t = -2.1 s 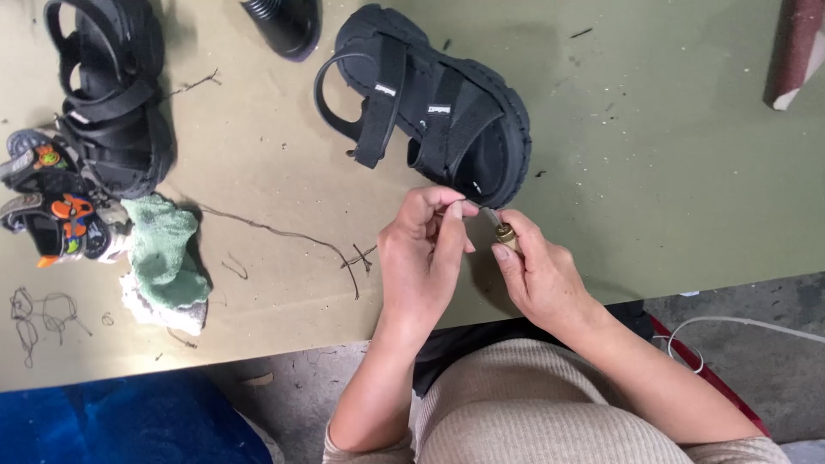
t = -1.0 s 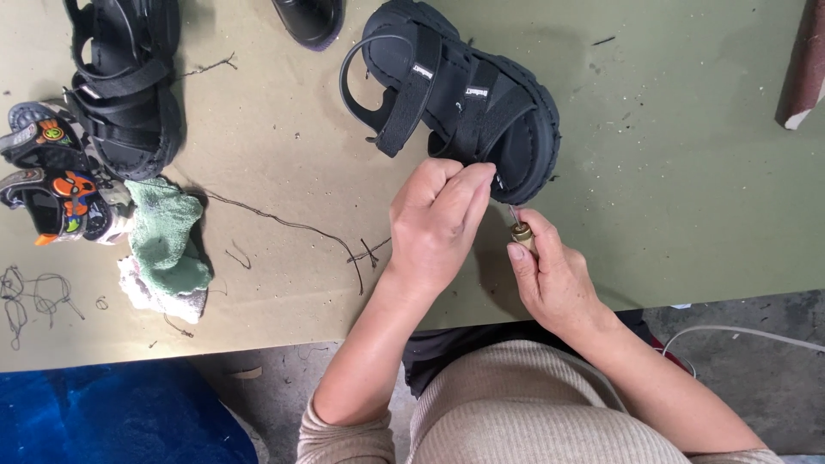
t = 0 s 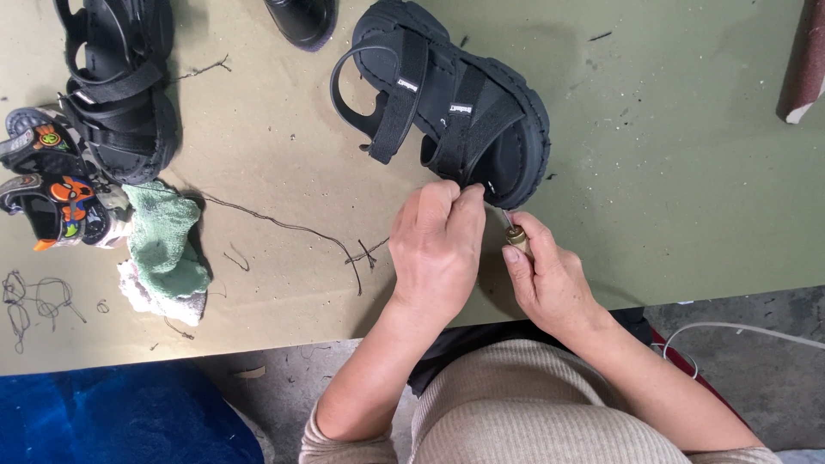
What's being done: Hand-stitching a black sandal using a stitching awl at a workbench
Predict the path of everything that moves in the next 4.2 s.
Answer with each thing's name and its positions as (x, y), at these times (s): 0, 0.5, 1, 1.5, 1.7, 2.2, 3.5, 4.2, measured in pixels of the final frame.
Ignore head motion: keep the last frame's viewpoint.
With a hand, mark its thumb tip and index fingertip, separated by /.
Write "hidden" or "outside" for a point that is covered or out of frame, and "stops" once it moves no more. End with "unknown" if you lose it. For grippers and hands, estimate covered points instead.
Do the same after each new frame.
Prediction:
black sandal with white strap labels: (447, 103) (452, 103) (444, 104) (446, 103) (444, 103) (471, 91) (506, 74) (508, 82)
stitching awl with wooden handle: (516, 235) (518, 232) (510, 238) (512, 237) (511, 239) (536, 221) (572, 208) (578, 217)
left hand: (467, 187)/(472, 196) (487, 207)/(489, 206) (480, 175)/(485, 175) (464, 164)/(476, 176) (459, 169)/(471, 185) (500, 181)/(509, 177) (565, 163)/(555, 153) (565, 168)/(560, 155)
right hand: (509, 250)/(511, 218) (514, 248)/(514, 215) (505, 253)/(508, 224) (509, 253)/(508, 222) (508, 256)/(505, 225) (537, 232)/(515, 212) (577, 204)/(602, 138) (595, 208)/(608, 142)

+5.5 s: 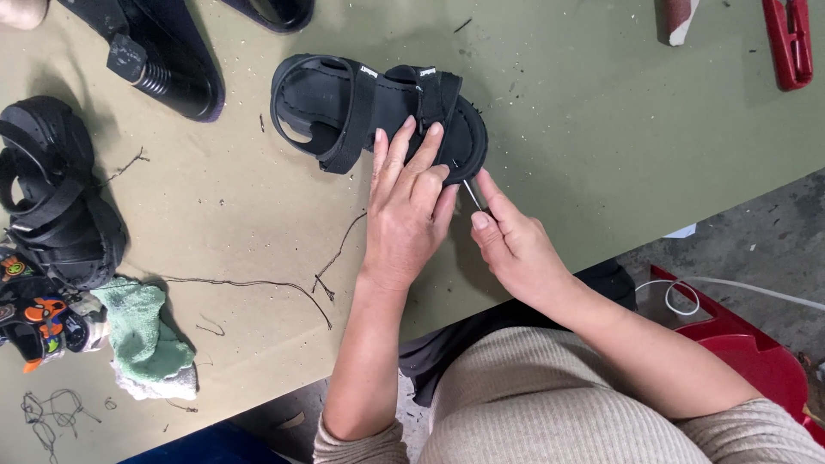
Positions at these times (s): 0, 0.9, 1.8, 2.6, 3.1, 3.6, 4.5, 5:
black sandal with white strap labels: (380, 116) (378, 112) (382, 107) (383, 105) stops
stitching awl with wooden handle: (483, 214) (490, 225) (491, 219) (497, 218) (500, 221) (507, 220) (498, 220) (498, 221)
right hand: (481, 218)/(479, 170) (501, 215)/(473, 170) (497, 221)/(491, 161) (500, 221)/(496, 160) (499, 221)/(491, 159) (516, 210)/(493, 158) (496, 219)/(476, 226) (495, 222)/(480, 231)

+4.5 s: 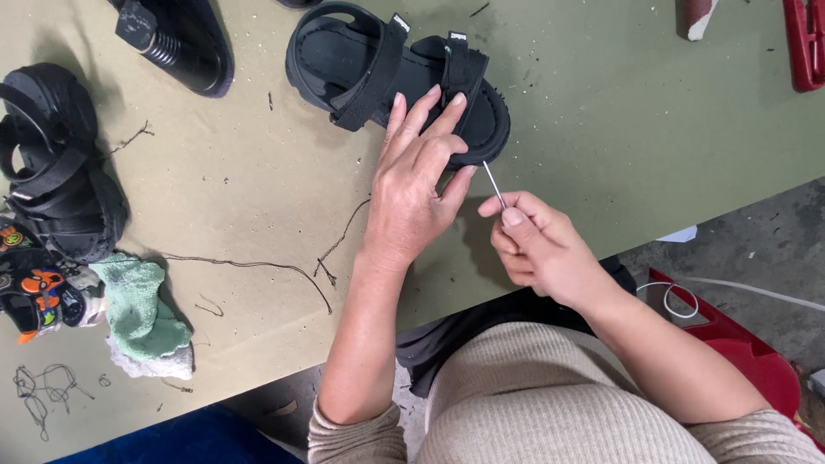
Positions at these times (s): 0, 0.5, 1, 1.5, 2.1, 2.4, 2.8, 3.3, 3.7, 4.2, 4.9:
stitching awl with wooden handle: (507, 213) (507, 213) (506, 218) (509, 217) (528, 213) (527, 219) (532, 224) (535, 210) (531, 209) (542, 203) (537, 182)
left hand: (470, 159)/(459, 159) (471, 161)/(462, 159) (473, 167)/(462, 161) (477, 164)/(466, 157) (484, 153)/(475, 146) (480, 157)/(470, 153) (462, 161)/(464, 159) (462, 147)/(464, 148) (456, 145)/(459, 144) (465, 140)/(475, 139) (466, 139)/(466, 145)
right hand: (505, 212)/(484, 218) (504, 214)/(488, 223) (507, 222)/(490, 223) (513, 217)/(489, 223) (521, 216)/(513, 204) (523, 229)/(514, 199) (531, 230)/(518, 201) (537, 222)/(519, 193) (529, 228)/(516, 190) (543, 221)/(527, 188) (537, 199)/(525, 159)

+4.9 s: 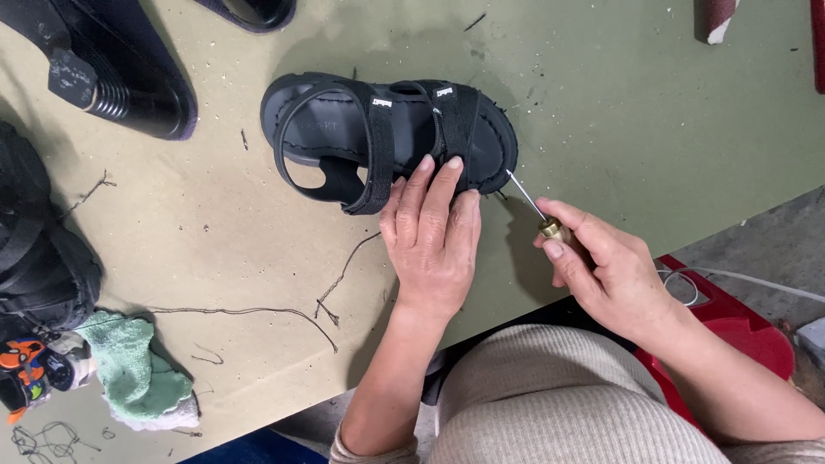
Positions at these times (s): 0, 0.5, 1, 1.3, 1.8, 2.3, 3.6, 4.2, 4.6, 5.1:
black sandal with white strap labels: (389, 138) (393, 136) (394, 138) (398, 143) (399, 135) (397, 135) (396, 138) (391, 127) (393, 118) (405, 110)
left hand: (472, 192)/(471, 197) (471, 199)/(469, 199) (468, 210)/(470, 190) (473, 183)/(483, 171) (472, 177)/(477, 189) (473, 188)/(478, 196) (456, 211)/(462, 202) (460, 232)/(463, 231) (465, 229)/(470, 231) (457, 233)/(462, 247)
right hand: (551, 247)/(536, 203) (549, 242)/(532, 206) (546, 248)/(530, 213) (547, 250)/(532, 216) (550, 242)/(533, 205) (538, 245)/(524, 207) (539, 240)/(523, 206) (538, 245)/(521, 212) (538, 246)/(521, 215) (557, 263)/(544, 221)

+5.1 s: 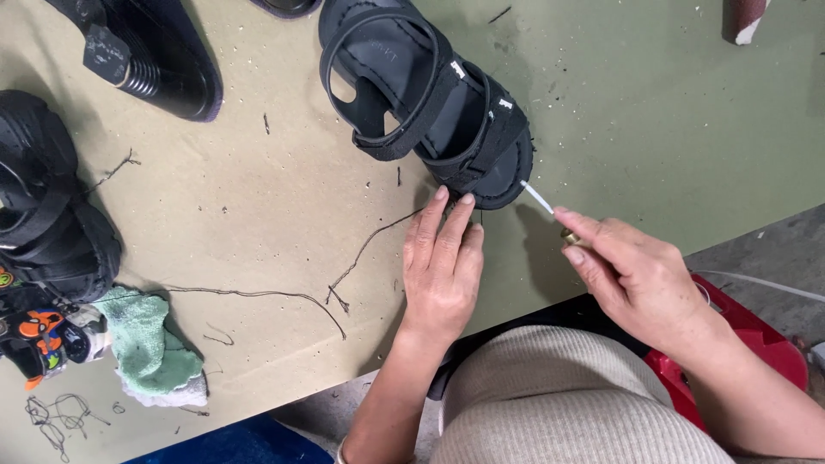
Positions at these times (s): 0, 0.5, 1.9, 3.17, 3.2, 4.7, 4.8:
black sandal with white strap labels: (425, 95) (430, 128) (439, 146) (382, 192) (382, 191) (362, 177) (361, 177)
stitching awl with wooden handle: (569, 235) (596, 208) (587, 223) (541, 247) (542, 247) (525, 240) (523, 240)
left hand: (470, 221)/(475, 235) (516, 221)/(518, 234) (467, 176)/(494, 148) (418, 214)/(445, 195) (417, 213)/(444, 194) (424, 185)/(426, 151) (425, 184)/(426, 151)
right hand: (570, 256)/(558, 213) (593, 227)/(587, 185) (583, 243)/(577, 198) (541, 265)/(522, 222) (542, 265)/(522, 221) (525, 259)/(505, 214) (524, 260)/(504, 215)

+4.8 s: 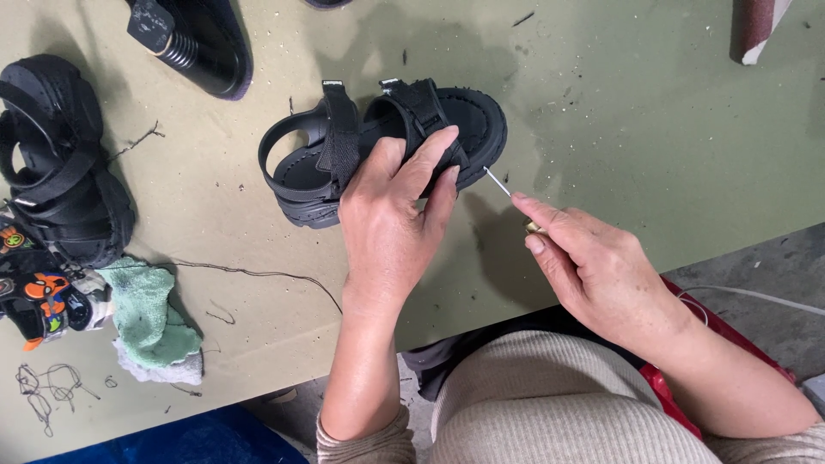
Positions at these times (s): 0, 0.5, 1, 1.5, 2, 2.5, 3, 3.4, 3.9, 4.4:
black sandal with white strap labels: (384, 151) (389, 155) (398, 164) (397, 166) (398, 164) (399, 164) (403, 168) (405, 165) (405, 168) (408, 160)
stitching awl with wooden handle: (534, 224) (526, 226) (534, 233) (539, 218) (533, 227) (551, 224) (549, 229) (544, 230) (545, 231) (562, 240)
left hand: (443, 164)/(449, 130) (458, 177)/(455, 144) (462, 196)/(472, 172) (447, 199)/(469, 178) (474, 194)/(474, 175) (452, 205)/(464, 202) (450, 213)/(466, 213) (446, 215)/(467, 216) (448, 218)/(468, 218) (463, 210)/(459, 218)
right hand: (533, 245)/(517, 199) (527, 244)/(512, 204) (534, 242)/(524, 214) (538, 238)/(533, 198) (533, 245)/(519, 206) (550, 244)/(540, 204) (548, 249)/(539, 209) (546, 248)/(535, 211) (547, 250)/(535, 213) (560, 258)/(551, 218)

